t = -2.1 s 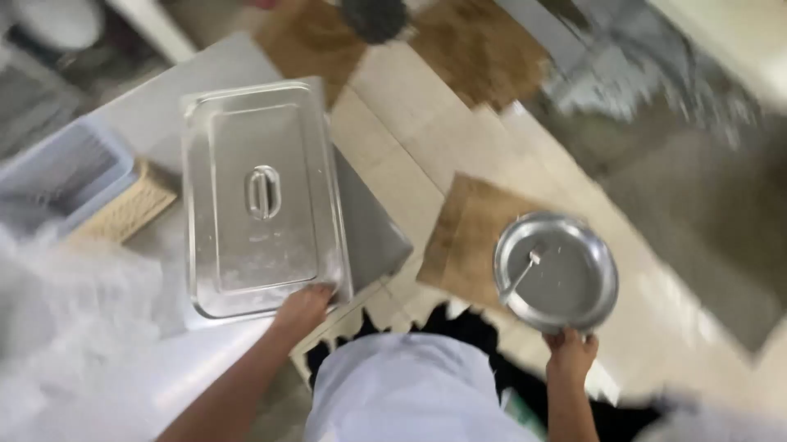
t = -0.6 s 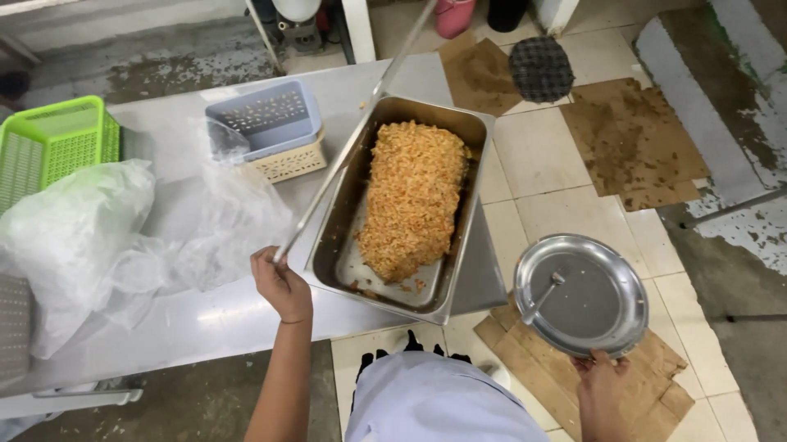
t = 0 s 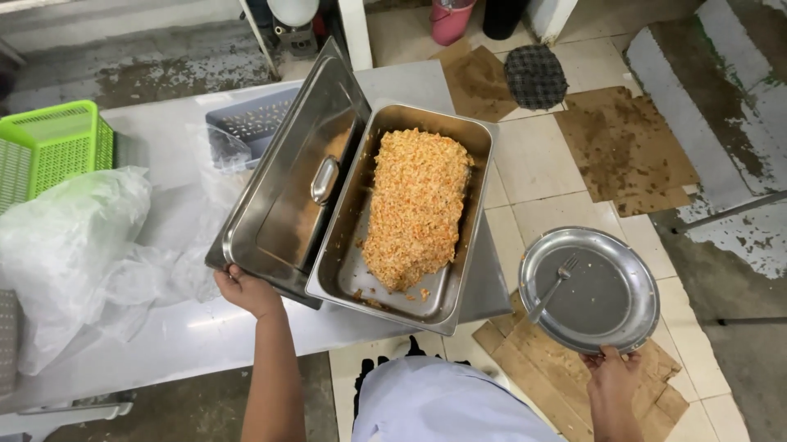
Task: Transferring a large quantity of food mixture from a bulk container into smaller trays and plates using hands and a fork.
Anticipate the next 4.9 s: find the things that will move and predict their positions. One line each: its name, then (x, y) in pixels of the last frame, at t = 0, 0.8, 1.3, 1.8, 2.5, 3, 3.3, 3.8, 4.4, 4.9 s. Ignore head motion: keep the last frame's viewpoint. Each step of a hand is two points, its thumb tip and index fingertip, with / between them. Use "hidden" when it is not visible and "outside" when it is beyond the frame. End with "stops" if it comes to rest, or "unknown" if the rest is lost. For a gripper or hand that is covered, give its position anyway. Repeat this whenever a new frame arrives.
round steel plate: (588, 291) (518, 258) (409, 251) (370, 264) (321, 323) (293, 357) (296, 357) (300, 349) (292, 336) (290, 342)
metal fork: (553, 289) (488, 276) (396, 276) (376, 264) (452, 195) (436, 207) (439, 216) (436, 241) (418, 288) (420, 274)
small round lump of orange mixture: hidden hidden hidden hidden hidden hidden hidden hidden (389, 285) (392, 268)
left hand: (231, 269)/(238, 263) (262, 267)/(227, 269) (379, 293)/(358, 276) (370, 316)/(354, 307) (338, 376)/(311, 368) (310, 417)/(281, 407) (310, 418)/(282, 409) (309, 412)/(284, 399) (294, 401)/(267, 386) (291, 408)/(271, 394)
right hand: (604, 342)/(625, 343) (549, 304)/(572, 305) (459, 261)/(475, 241) (391, 275)/(397, 275) (467, 209)/(464, 203) (451, 227)/(449, 225) (463, 230)/(460, 234) (464, 250)/(434, 240) (446, 294)/(446, 300) (435, 282)/(434, 287)

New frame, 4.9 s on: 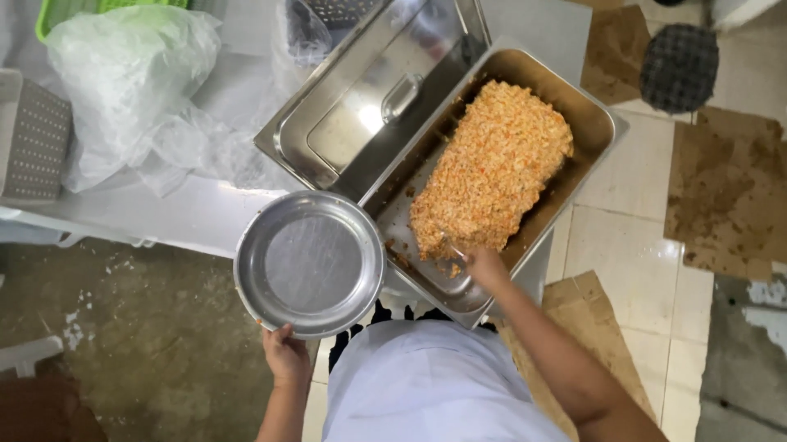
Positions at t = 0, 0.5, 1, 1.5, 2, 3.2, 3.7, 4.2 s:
round steel plate: (309, 264) (416, 223) (508, 220) (736, 322) outside outside stops
metal fork: (459, 252) (494, 272) (617, 290) outside outside outside outside outside
small round lump of orange mixture: (437, 241) (460, 253) (556, 250) (775, 384) outside hidden outside outside
left hand: (290, 329)/(276, 308) (371, 272)/(370, 241) (471, 270)/(469, 251) (695, 334)/(699, 307) outside outside outside outside
right hand: (470, 266)/(468, 271) (532, 311)/(511, 275) (646, 339)/(634, 303) outside outside outside outside outside

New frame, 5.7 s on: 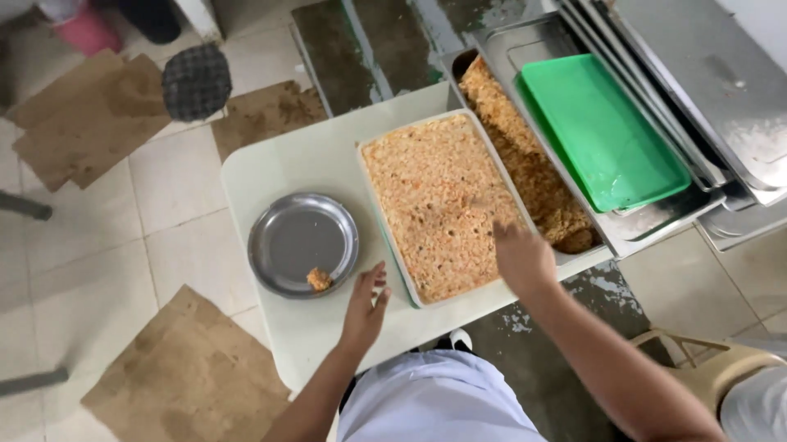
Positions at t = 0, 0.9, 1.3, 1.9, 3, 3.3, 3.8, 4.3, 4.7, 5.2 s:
round steel plate: (303, 246) (303, 246) (303, 246) (310, 251) (315, 282) stops
metal fork: (487, 212) (542, 230) (564, 238) (333, 259) (357, 285) (363, 291) stops
green plastic lid: (603, 131) (603, 131) (603, 131) (603, 131) (590, 138) (598, 138) (579, 151) (638, 117) (771, 78) (736, 75)
dull steel pan lid: (593, 133) (593, 133) (593, 133) (593, 133) (579, 141) (589, 144) (579, 160) (643, 127) (760, 87) (737, 87)
crumbly bit of orange mixture: hidden hidden (550, 219) (319, 246) (319, 281) stops
left hand: (386, 290)/(383, 265) (386, 298)/(376, 276) (362, 298)/(353, 275) (303, 300)/(271, 297) (413, 241)/(410, 228) (549, 170)/(523, 164) (516, 193)/(490, 183) (554, 195)/(521, 159) (385, 239)/(359, 219) (478, 236)/(476, 220)
right hand: (509, 246)/(499, 229) (575, 261)/(558, 250) (582, 261)/(568, 249) (359, 284)/(344, 264) (637, 239)/(643, 248) (618, 244)/(621, 242) (585, 270)/(584, 262) (659, 257)/(668, 264) (767, 187)/(776, 191) outside/(785, 204)

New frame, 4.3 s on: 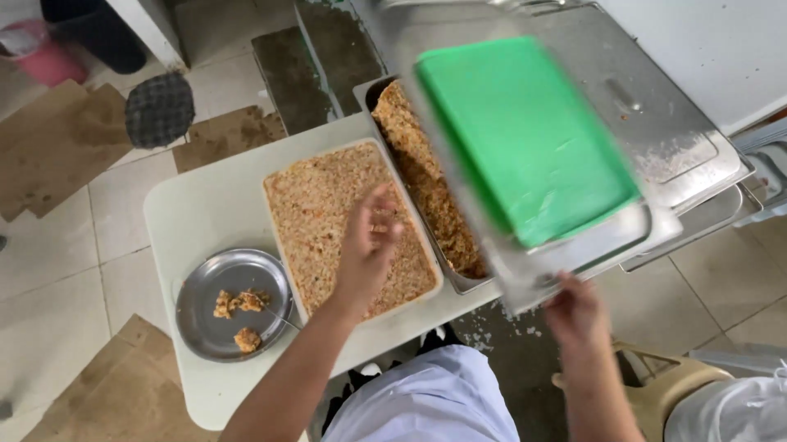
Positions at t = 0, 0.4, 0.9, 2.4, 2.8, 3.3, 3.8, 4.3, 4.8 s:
green plastic lid: (526, 138) (657, 97) (634, 95) (628, 92) stops
dull steel pan lid: (523, 147) (643, 106) (631, 107) (621, 104) stops
left hand: (404, 220)/(385, 183) (270, 264)/(243, 244) (364, 259)/(363, 243) (471, 289)/(475, 291) (464, 288)/(472, 291) (467, 289)/(471, 293) (470, 288)/(471, 291) (472, 285)/(476, 287) (473, 280)/(477, 282)
right hand: (559, 275)/(566, 282) (668, 202)/(675, 206) (695, 203)/(694, 219) (485, 261)/(516, 275) (464, 249)/(490, 273) (454, 217)/(468, 223) (454, 240)/(458, 244) (472, 264)/(461, 246) (482, 276)/(485, 274)

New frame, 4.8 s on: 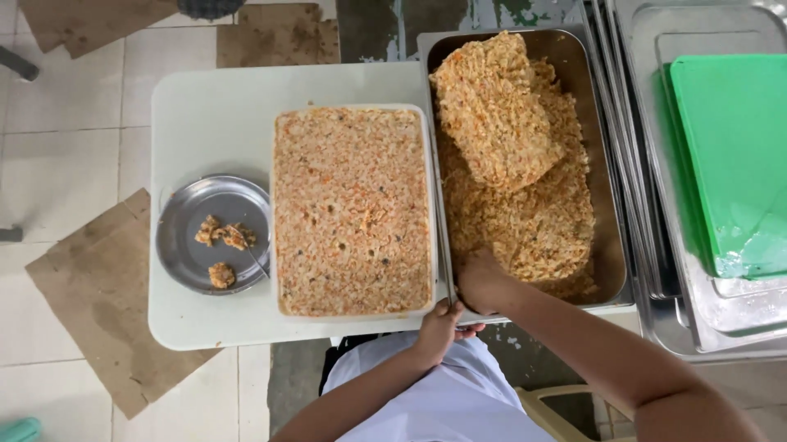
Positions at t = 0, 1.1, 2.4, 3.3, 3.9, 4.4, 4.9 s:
large clump of orange mixture: hidden (455, 216) (216, 241) stops
large clump of orange mixture: hidden hidden hidden hidden hidden (512, 296) (483, 300)
left hand: (463, 301)/(467, 302) (276, 261)/(259, 263) (240, 298)/(220, 289) (463, 290)/(453, 285) (465, 296)/(463, 318) (466, 300)/(472, 320) (467, 302)/(465, 315)
right hand: (474, 301)/(478, 299) (465, 224)/(462, 210) (490, 276)/(481, 248) (540, 248)/(559, 262) (541, 296)/(566, 307) (506, 306)/(499, 305) (478, 290)/(479, 314)

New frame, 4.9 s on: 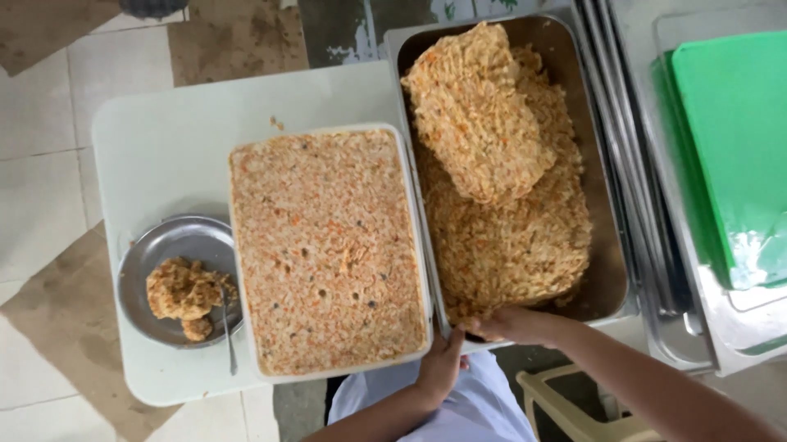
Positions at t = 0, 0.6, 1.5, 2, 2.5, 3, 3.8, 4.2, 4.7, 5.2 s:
large clump of orange mixture: (477, 325) (489, 324) (458, 296) (468, 256) (460, 257) (448, 242) (162, 270) (177, 273) (192, 275) (192, 275)
left hand: (461, 327)/(460, 336) (444, 315)/(440, 314) (450, 323)/(441, 319) (443, 318)/(444, 315) (455, 328)/(455, 318) (452, 328)/(456, 321) (229, 431)/(250, 408) (196, 432)/(214, 412) (409, 397)/(421, 383) (445, 348)/(429, 353)
right hand: (471, 321)/(474, 338) (526, 324)/(544, 329) (462, 268)/(462, 277) (503, 244)/(485, 232) (451, 260)/(479, 223) (450, 247)/(437, 231) (137, 281)/(145, 263) (178, 288)/(170, 274) (439, 168)/(508, 98) (478, 57)/(515, 13)

